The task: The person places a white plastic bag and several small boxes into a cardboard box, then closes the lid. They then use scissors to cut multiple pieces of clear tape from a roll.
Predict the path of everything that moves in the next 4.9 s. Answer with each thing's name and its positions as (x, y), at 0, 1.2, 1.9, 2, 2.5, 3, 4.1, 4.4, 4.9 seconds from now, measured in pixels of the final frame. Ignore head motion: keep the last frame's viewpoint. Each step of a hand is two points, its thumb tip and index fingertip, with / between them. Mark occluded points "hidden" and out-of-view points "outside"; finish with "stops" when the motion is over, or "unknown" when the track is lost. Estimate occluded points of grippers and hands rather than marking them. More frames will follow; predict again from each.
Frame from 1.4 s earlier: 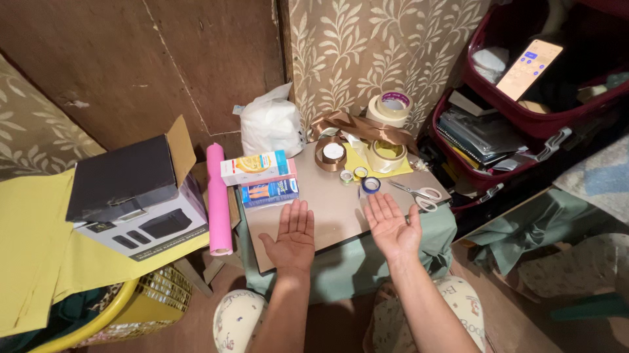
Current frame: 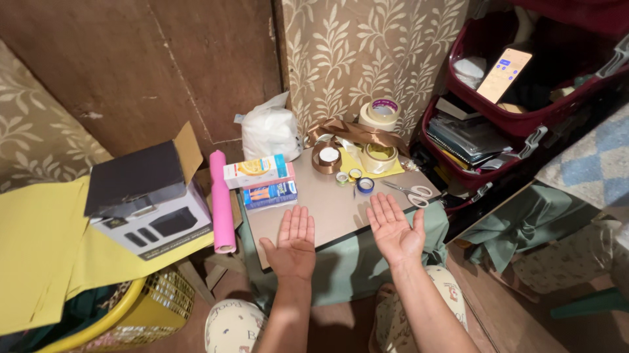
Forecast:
brown ribbon spool: (327, 157) (327, 157) (326, 154) (325, 153) (331, 157) (354, 164) (354, 168) (342, 176) (343, 159)
left hand: (258, 238)/(291, 210) (344, 188)/(343, 186) (335, 174)/(326, 156) (334, 172)/(325, 153) (338, 163)/(325, 165) (336, 168)/(337, 161) (361, 169)/(361, 162) (341, 177)/(348, 174) (335, 157)/(339, 157)
right hand: (423, 208)/(387, 194) (357, 192)/(357, 177) (366, 195)/(372, 173) (366, 192)/(375, 172) (347, 178)/(352, 161) (357, 170)/(355, 162) (352, 180)/(349, 173) (344, 185)/(351, 168) (346, 184)/(355, 165)

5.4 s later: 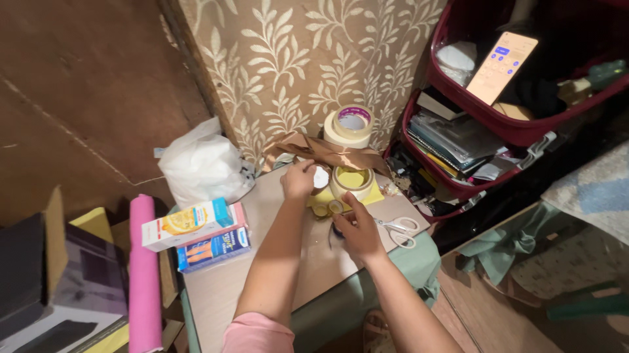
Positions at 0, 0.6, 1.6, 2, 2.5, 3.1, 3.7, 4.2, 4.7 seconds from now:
black and white cardboard box: (54, 284) (54, 284) (54, 284) (54, 284) (54, 284) (4, 304) (284, 249) (283, 272) (285, 239)
small blue ribbon roll: (340, 228) (340, 228) (352, 221) (348, 226) (340, 241) stops
left hand: (313, 167)/(310, 162) (312, 198)/(304, 190) (324, 208)/(318, 190) (316, 212)/(306, 196) (147, 283)/(135, 273) outside (265, 290)/(234, 250) (233, 256)/(234, 241) (245, 221)/(221, 200)
right hand: (335, 218)/(345, 195) (388, 243)/(387, 216) (353, 230)/(354, 221) (357, 228)/(357, 203) (193, 290)/(170, 264) (66, 319)/(52, 265) (313, 270)/(324, 227) (312, 277)/(329, 218) (325, 264)/(349, 219)

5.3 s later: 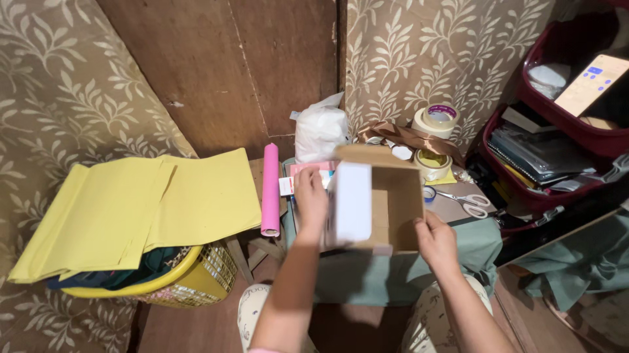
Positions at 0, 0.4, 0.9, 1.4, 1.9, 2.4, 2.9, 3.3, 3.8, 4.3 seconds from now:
black and white cardboard box: (378, 204) (377, 205) (381, 201) (388, 188) (395, 170) (408, 198) (384, 206) (371, 213) (371, 207) (369, 206)
left hand: (319, 172)/(318, 172) (325, 179)/(322, 176) (351, 191)/(342, 166) (329, 193)/(326, 174) (354, 180)/(351, 156) (371, 188)/(367, 165) (340, 195)/(337, 181) (331, 197)/(327, 178) (311, 196)/(309, 197) (307, 133)/(298, 121)
right hand: (418, 220)/(416, 210) (414, 210)/(415, 194) (417, 207)/(425, 184) (430, 201)/(440, 179) (434, 192)/(449, 172) (445, 188)/(442, 174) (419, 164)/(431, 152) (391, 188)/(405, 163) (392, 166)/(392, 169) (389, 162)/(392, 164)

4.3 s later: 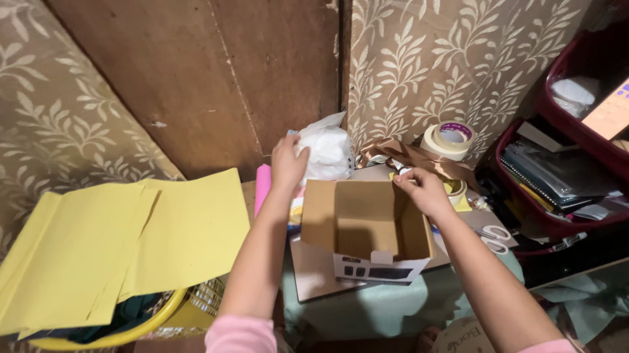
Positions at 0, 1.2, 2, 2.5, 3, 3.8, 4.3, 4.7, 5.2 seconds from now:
black and white cardboard box: (375, 227) (376, 210) stops
white plastic bag: (324, 152) (176, 235) (202, 337) outside (178, 305) (188, 307) outside outside (266, 348)
left hand: (307, 149)/(296, 136) (120, 229)/(130, 216) (186, 321)/(173, 297) (107, 327)/(124, 309) (105, 268)/(133, 251) (136, 321)/(154, 314) (249, 340)/(235, 298) (260, 340)/(237, 302) (244, 322)/(232, 308)
right hand: (397, 180)/(400, 181) (232, 213)/(225, 197) (236, 265)/(238, 260) outside (225, 244)/(217, 240) (255, 267)/(261, 264) (269, 317)/(263, 265) (251, 324)/(245, 296) (286, 299)/(283, 278)

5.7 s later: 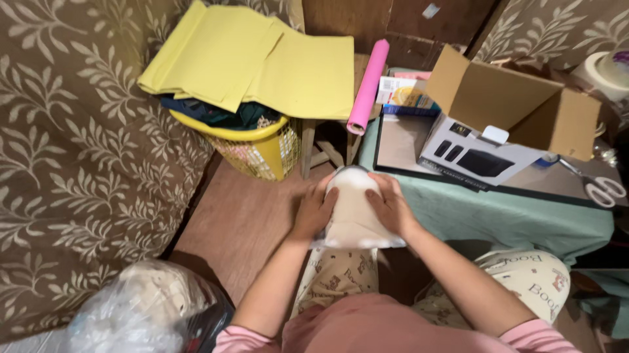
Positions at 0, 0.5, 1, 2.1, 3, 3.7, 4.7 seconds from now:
black and white cardboard box: (501, 123) (501, 123) (501, 123) (501, 123) (501, 123) (463, 147) (457, 135)
white plastic bag: (352, 211) (403, 139) (562, 63) outside (601, 42) (553, 58) (481, 113)
left hand: (335, 193)/(332, 178) (371, 105)/(375, 89) (484, 60)/(484, 38) outside (483, 56)/(508, 47) (450, 97)/(445, 74) (417, 73)/(428, 74)
right hand: (371, 193)/(371, 176) (421, 132)/(419, 107) (517, 67)/(515, 61) outside (526, 75)/(548, 8) (494, 79)/(545, 66) (460, 103)/(476, 121)

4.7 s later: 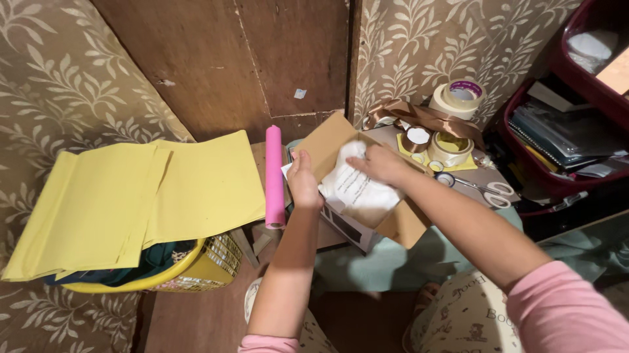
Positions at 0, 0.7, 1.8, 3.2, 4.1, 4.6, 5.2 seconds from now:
black and white cardboard box: (359, 191) (363, 188) (389, 213) (400, 195) (396, 184) (392, 187) (390, 192)
white plastic bag: (359, 186) (360, 188) (418, 213) stops
white carton with orange print and blue end: (287, 171) (287, 171) (287, 171) (287, 171) (333, 122) (420, 135) (383, 155)
left hand: (301, 151)/(312, 146) (307, 150)/(316, 146) (381, 179)/(384, 171) (361, 165)/(364, 157) (304, 141)/(300, 123) (370, 169)/(355, 136) (342, 176)/(339, 150)
right hand: (349, 161)/(370, 168) (377, 178)/(364, 161) (407, 176)/(406, 163) (426, 167)/(428, 158) (415, 140)/(424, 115) (440, 133)/(449, 106) (404, 153)/(416, 136)

